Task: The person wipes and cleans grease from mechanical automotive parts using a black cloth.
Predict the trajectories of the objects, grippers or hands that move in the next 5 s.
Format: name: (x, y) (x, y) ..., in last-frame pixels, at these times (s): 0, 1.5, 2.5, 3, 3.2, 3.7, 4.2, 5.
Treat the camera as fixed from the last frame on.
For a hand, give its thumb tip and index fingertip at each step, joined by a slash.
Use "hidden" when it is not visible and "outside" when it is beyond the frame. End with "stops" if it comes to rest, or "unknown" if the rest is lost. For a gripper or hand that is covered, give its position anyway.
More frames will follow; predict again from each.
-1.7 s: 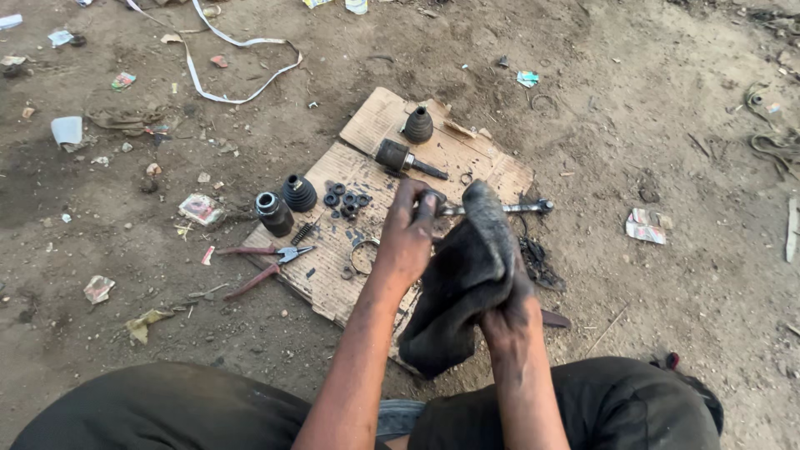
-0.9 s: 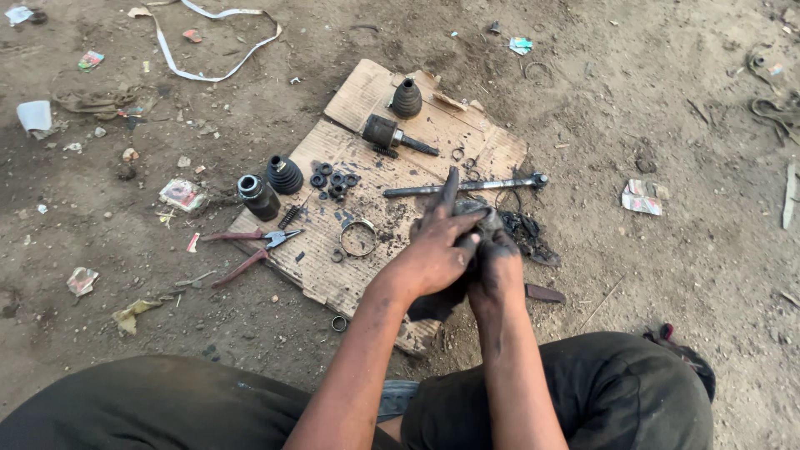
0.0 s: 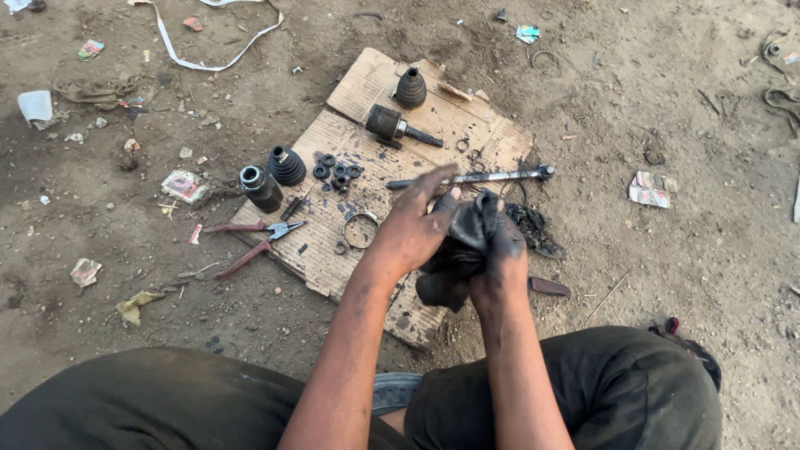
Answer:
black cloth: (458, 250) (468, 243) (445, 289) (452, 258) (474, 249) (472, 249) (467, 265) (495, 266)
left hand: (456, 199)/(453, 172) (456, 207)/(468, 193) (463, 203)/(411, 160) (395, 180)/(426, 142) (367, 169)/(450, 142) (484, 217)/(484, 196) (482, 225)/(477, 215) (493, 227)/(502, 215)
right hand: (497, 210)/(478, 204) (515, 210)/(495, 198) (475, 235)/(455, 240) (495, 226)/(475, 211) (530, 224)/(507, 206) (520, 223)/(498, 205) (495, 222)/(486, 213) (508, 235)/(498, 226)

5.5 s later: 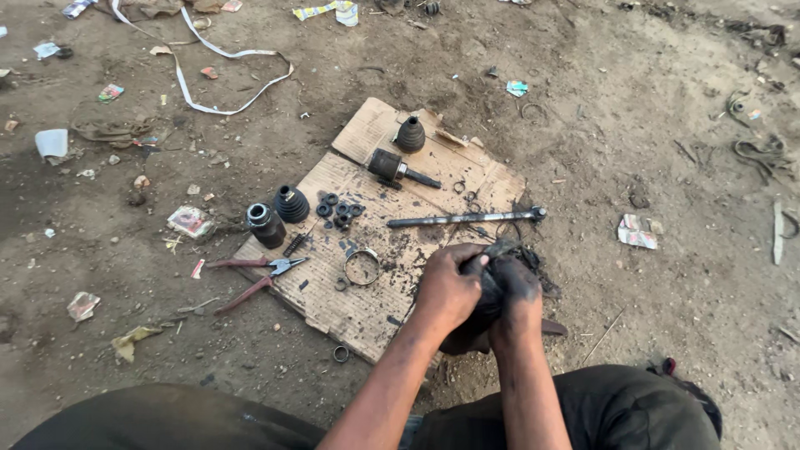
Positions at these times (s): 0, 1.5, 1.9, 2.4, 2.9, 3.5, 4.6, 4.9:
black cloth: (482, 300) (476, 292) (475, 284) (472, 277) (474, 275) (456, 282) (487, 288) (470, 297)
left hand: (482, 262)/(491, 253) (480, 248)/(489, 242) (470, 239)/(465, 213) (484, 248)/(478, 240) (488, 237)/(485, 216) (475, 227)/(469, 228) (493, 268)/(509, 227) (491, 256)/(493, 224)
right hand: (500, 263)/(495, 261) (506, 256)/(492, 244) (503, 250)/(489, 235) (506, 249)/(489, 238) (500, 250)/(480, 238) (482, 253)/(479, 236) (520, 259)/(499, 233) (502, 267)/(486, 244)

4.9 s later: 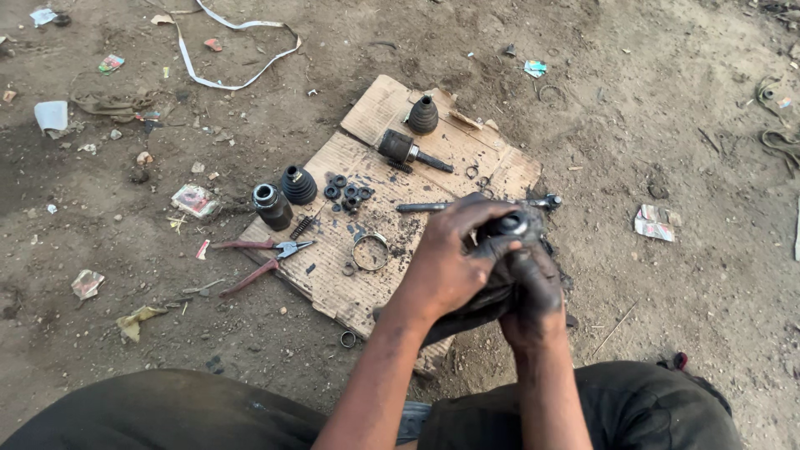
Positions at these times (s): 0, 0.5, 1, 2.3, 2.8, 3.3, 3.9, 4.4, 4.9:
black cloth: (488, 290) (505, 267) (516, 278) (468, 282) (466, 291) (473, 279) (513, 249) (493, 262) (492, 263)
small metal roller ring: (511, 224) (484, 208) (500, 214) hidden hidden hidden (495, 230) (498, 234) (500, 238)
left hand: (512, 249)/(516, 216) (481, 204)/(507, 207) (495, 218)/(509, 201) (474, 250)/(475, 246) (477, 254)/(478, 250) (496, 247)/(492, 244) (505, 249)/(495, 224) (481, 255)/(499, 216) (486, 254)/(501, 222)
right hand: (522, 260)/(506, 235) (531, 256)/(522, 230) (560, 257)/(532, 226) (503, 250)/(495, 232) (497, 248)/(499, 244) (496, 242)/(501, 236) (523, 238)/(520, 217) (501, 248)/(499, 223) (503, 248)/(496, 233)

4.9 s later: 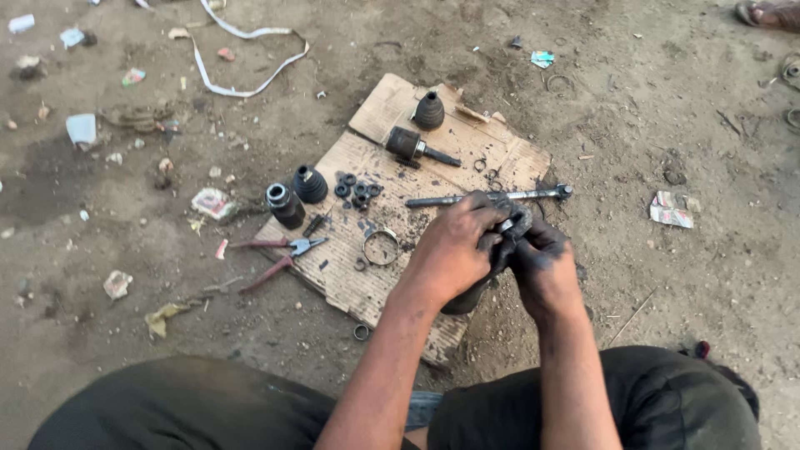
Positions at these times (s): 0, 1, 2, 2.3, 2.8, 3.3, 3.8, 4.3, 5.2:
black cloth: (498, 250) (505, 217) (513, 225) (489, 242) (500, 234) (495, 251) (495, 262) (493, 273) (482, 276)
small metal roller ring: (505, 225) hidden (500, 225) (483, 216) (498, 226) (537, 224) (520, 231) (504, 225) hidden
left hand: (490, 240)/(505, 208) (483, 239)/(493, 228) (489, 250)/(485, 228) (478, 210)/(478, 210) (484, 233)/(486, 218) (457, 197)/(482, 175) (503, 230)/(495, 241) (498, 232)/(493, 232) (484, 254)/(468, 223)
right hand: (508, 235)/(501, 221) (514, 229)/(509, 222) (520, 220)/(510, 220) (503, 226)/(496, 218) (503, 225)/(498, 222) (548, 222)/(539, 213) (533, 224)/(529, 220) (515, 227)/(512, 221) (511, 231)/(502, 238)

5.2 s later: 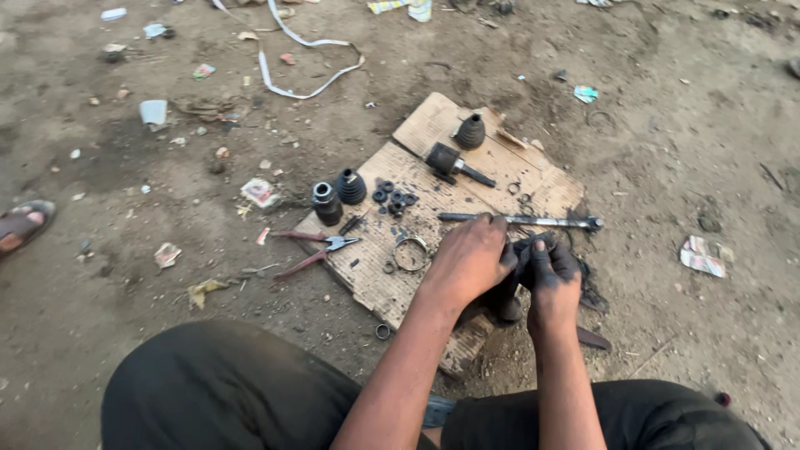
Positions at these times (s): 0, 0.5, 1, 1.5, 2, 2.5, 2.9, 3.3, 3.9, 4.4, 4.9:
black cloth: (506, 281) (489, 283) (479, 274) (481, 269) (482, 268) (550, 284) (578, 296) (533, 292) (571, 266) (567, 273) (560, 283)
greasy tripod spider joint: (395, 207) (395, 207) (395, 207) (395, 207) (395, 207) (395, 207) (395, 207) (395, 207) (388, 204) (388, 206) (403, 228)
left hand: (511, 259)/(497, 230) (336, 160)/(339, 149) (312, 187)/(299, 168) (317, 190)/(313, 180) (329, 185)/(303, 161) (540, 275)/(522, 270) (587, 285)/(611, 276) (614, 384)/(659, 390) (390, 215)/(381, 197) (393, 209)/(382, 199) (409, 223)/(400, 209)
right hand: (538, 242)/(528, 248) (534, 243)/(526, 247) (527, 239)/(519, 240) (524, 237)/(518, 241) (524, 235)/(517, 237) (624, 234)/(609, 234) (538, 271)/(523, 266) (575, 254)/(554, 249) (608, 238)/(578, 238) (610, 255)/(585, 246) (618, 254)/(595, 248)

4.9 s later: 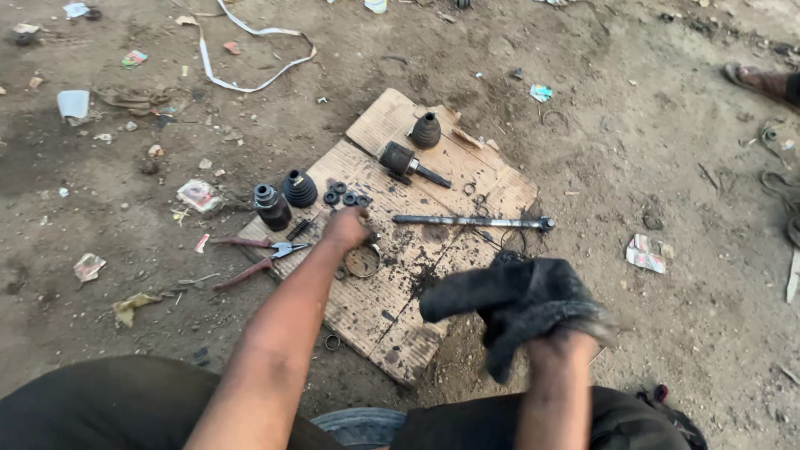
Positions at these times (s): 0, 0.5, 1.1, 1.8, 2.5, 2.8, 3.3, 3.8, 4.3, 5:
black cloth: (519, 304) (619, 407) outside outside outside outside outside outside outside outside
greasy tripod spider joint: (369, 235) (367, 234) (392, 236) (439, 240) (445, 235) (439, 249) (430, 245) (450, 240) (452, 241) (462, 246)
left hand: (374, 230)/(366, 215) (368, 234)/(361, 224) (362, 205)/(359, 203) (432, 231)/(442, 225) (459, 244)/(450, 206) (452, 235)/(452, 235) (442, 220)/(439, 226) (437, 217)/(466, 226) (428, 214)/(466, 220) (460, 245)/(478, 227)
right hand: (578, 270)/(556, 264) (672, 436)/(673, 408) (666, 419)/(666, 376) (463, 268)/(451, 245) (446, 278)/(442, 231) (456, 273)/(440, 234) (451, 279)/(449, 237) (501, 242)/(498, 213) (590, 407)/(594, 366) outside

